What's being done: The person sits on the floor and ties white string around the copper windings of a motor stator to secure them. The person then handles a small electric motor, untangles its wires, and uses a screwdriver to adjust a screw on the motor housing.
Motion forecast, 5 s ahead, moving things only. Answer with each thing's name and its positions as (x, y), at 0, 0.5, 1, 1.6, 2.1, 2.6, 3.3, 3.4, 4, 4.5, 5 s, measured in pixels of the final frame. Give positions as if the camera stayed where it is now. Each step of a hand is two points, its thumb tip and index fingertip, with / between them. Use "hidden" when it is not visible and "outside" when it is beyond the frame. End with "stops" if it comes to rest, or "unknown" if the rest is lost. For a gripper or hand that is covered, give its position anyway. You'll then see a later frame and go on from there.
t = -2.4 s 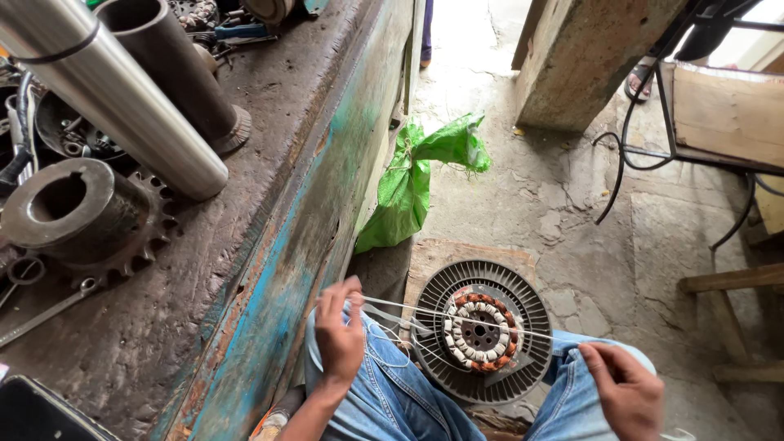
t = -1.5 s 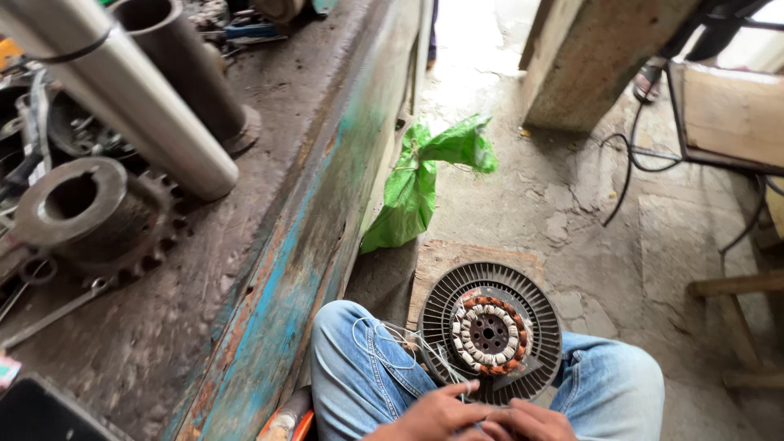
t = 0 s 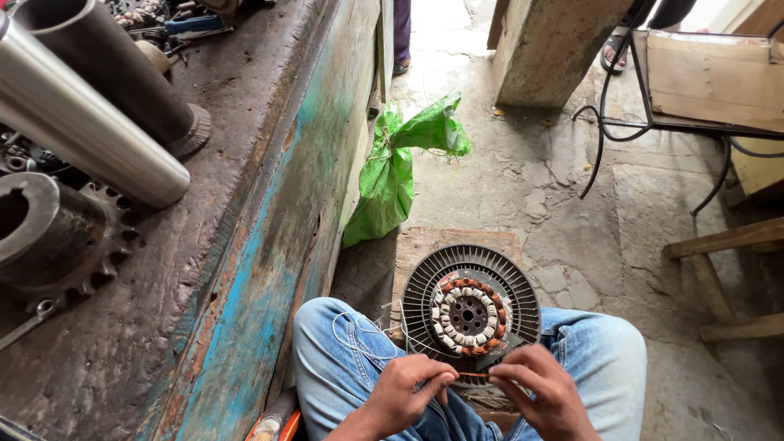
white string: (374, 349) (370, 346) (383, 351) (376, 346) (381, 347) (381, 343) (382, 333) stops
left hand: (454, 383)/(455, 382) (468, 399)/(464, 394) outside (462, 398)/(460, 389) (457, 380)/(452, 380) (451, 374)/(445, 386) (443, 365)/(438, 358) (443, 360)/(439, 351) stops
right hand: (492, 382)/(494, 371) (498, 367)/(490, 353) (547, 345)/(540, 335) (470, 399)/(473, 387) (484, 382)/(489, 375) (472, 394)/(485, 390) (500, 343)/(503, 346) (495, 342)/(499, 344) (492, 344)/(496, 346) (490, 346)/(495, 348) (488, 339)/(489, 334)

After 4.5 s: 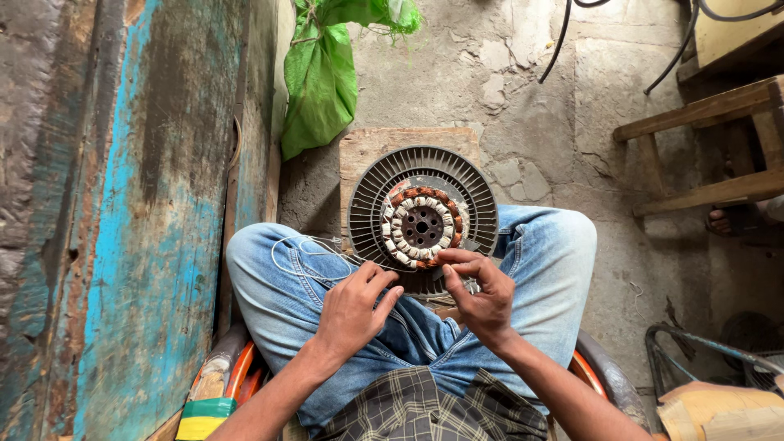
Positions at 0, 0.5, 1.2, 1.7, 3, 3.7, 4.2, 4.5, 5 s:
white string: (325, 262) (328, 263) (328, 271) (318, 268) (399, 305) (388, 271) (497, 290) (462, 283) (440, 274)
left hand: (400, 291)/(394, 279) (402, 290)/(399, 277) (408, 293)/(424, 280) (408, 296)/(421, 283) (413, 314)/(427, 308) (368, 261)/(398, 280) (410, 293)/(414, 296) (415, 300)/(418, 301) (413, 299)/(420, 288)
right hand: (447, 268)/(452, 269) (446, 260)/(446, 255) (429, 267)/(432, 263) (431, 266)/(433, 259) (430, 318)/(423, 302) (470, 313)/(462, 309) (726, 301)/(726, 293) (630, 283)/(627, 277) (489, 293)/(490, 273)

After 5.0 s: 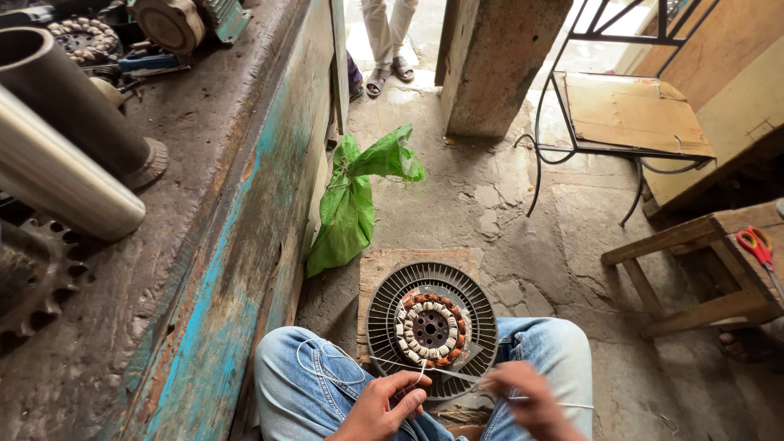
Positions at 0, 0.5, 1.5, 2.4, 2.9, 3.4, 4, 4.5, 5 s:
white string: (447, 372) (483, 379) (501, 377) (527, 381) (506, 387) (515, 391) (532, 371) (483, 373) (504, 378)
left hand: (423, 395)/(428, 385) (426, 400)/(429, 393) (427, 402)/(433, 402) (423, 400)/(428, 401) (418, 384)/(425, 386) (416, 380)/(424, 382) (421, 393)/(426, 395) (421, 391)/(428, 392) (405, 371)/(412, 353)
right hand: (497, 393)/(494, 371) (622, 380)/(624, 355) (656, 370)/(636, 358) (711, 393)/(718, 376) (451, 391)/(448, 379) (453, 399)/(451, 391) (679, 365)/(664, 359) (505, 373)/(505, 355) (432, 390)/(426, 379)

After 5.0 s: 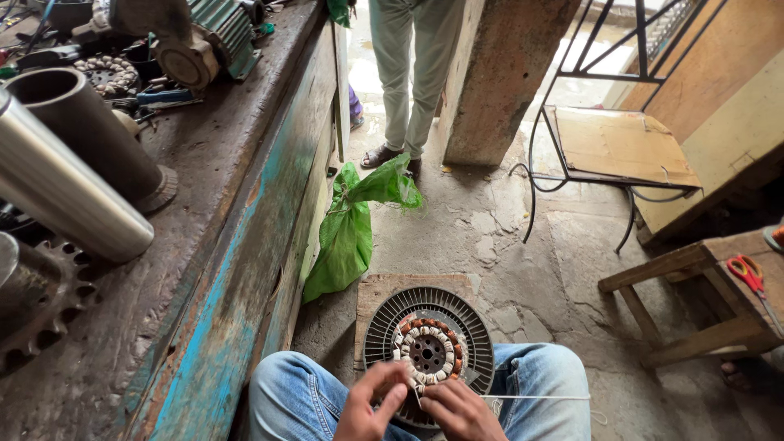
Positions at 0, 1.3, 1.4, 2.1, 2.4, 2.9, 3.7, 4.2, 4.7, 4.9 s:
white string: (502, 397) (501, 395) (507, 397) (515, 394) (512, 391) (513, 391) (494, 398) (520, 402) (516, 396) (524, 398)
left hand: (405, 390)/(411, 372) (412, 398)/(425, 386) (413, 399)/(425, 386) (420, 397)/(421, 385) (416, 395)/(417, 383) (415, 398)/(423, 388) stops
right hand: (431, 411)/(425, 399) (432, 414)/(440, 407) (433, 414)/(442, 406) (438, 387)/(437, 378) (427, 365)/(431, 363) (429, 368)/(432, 365) (436, 438)/(437, 431) (444, 390)/(445, 388) (434, 371)/(439, 369) (439, 383)/(438, 376)

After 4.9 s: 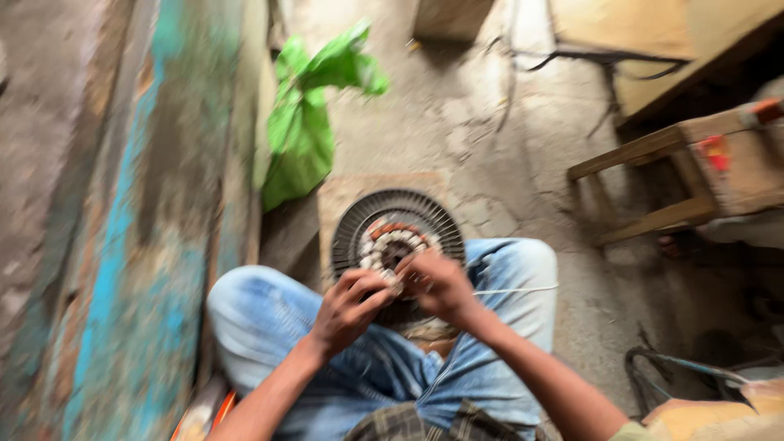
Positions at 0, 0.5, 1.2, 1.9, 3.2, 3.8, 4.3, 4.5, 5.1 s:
white string: (490, 292) (497, 293) (497, 290) (485, 320) (521, 357) (506, 358) (511, 359) (507, 365) (513, 358)
left hand: (382, 301)/(391, 290) (378, 300)/(393, 288) (387, 304)/(391, 286) (386, 304)/(392, 287) (382, 298)/(389, 284) (379, 298)/(395, 285) (386, 302)/(391, 287) (387, 303)/(391, 292) (409, 334)/(414, 315)
right hand: (404, 283)/(403, 277) (402, 286)/(406, 285) (405, 287)/(418, 275) (413, 356)/(413, 352) (394, 318)/(401, 306) (405, 330)/(396, 326) (396, 349)/(396, 355) (397, 335)/(397, 353) (424, 368)/(424, 370)

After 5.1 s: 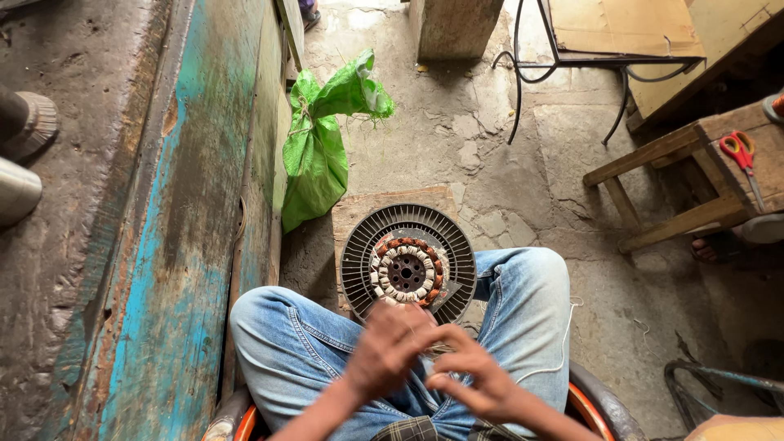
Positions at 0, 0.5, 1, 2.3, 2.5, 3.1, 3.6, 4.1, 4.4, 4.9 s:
white string: (533, 371) (471, 346) (412, 260) (379, 324) (368, 267) (382, 308) (394, 298) (362, 288) (384, 311) (357, 287)
left hand: (428, 350)/(431, 331) (421, 383)/(420, 344) (261, 290)/(270, 282) (345, 340)/(361, 338) (256, 286)/(259, 277) (327, 326)/(343, 311) (407, 367)/(409, 351) (355, 337)/(346, 303) (331, 324)/(346, 316) (399, 356)/(402, 340)
right hand: (442, 383)/(443, 386) (526, 327)/(515, 330) (551, 244)/(545, 240) (396, 332)/(403, 321) (484, 267)/(482, 260) (444, 311)/(446, 306) (422, 366)/(424, 359) (452, 331)/(450, 329) (470, 315)/(470, 309) (421, 353)/(424, 346)

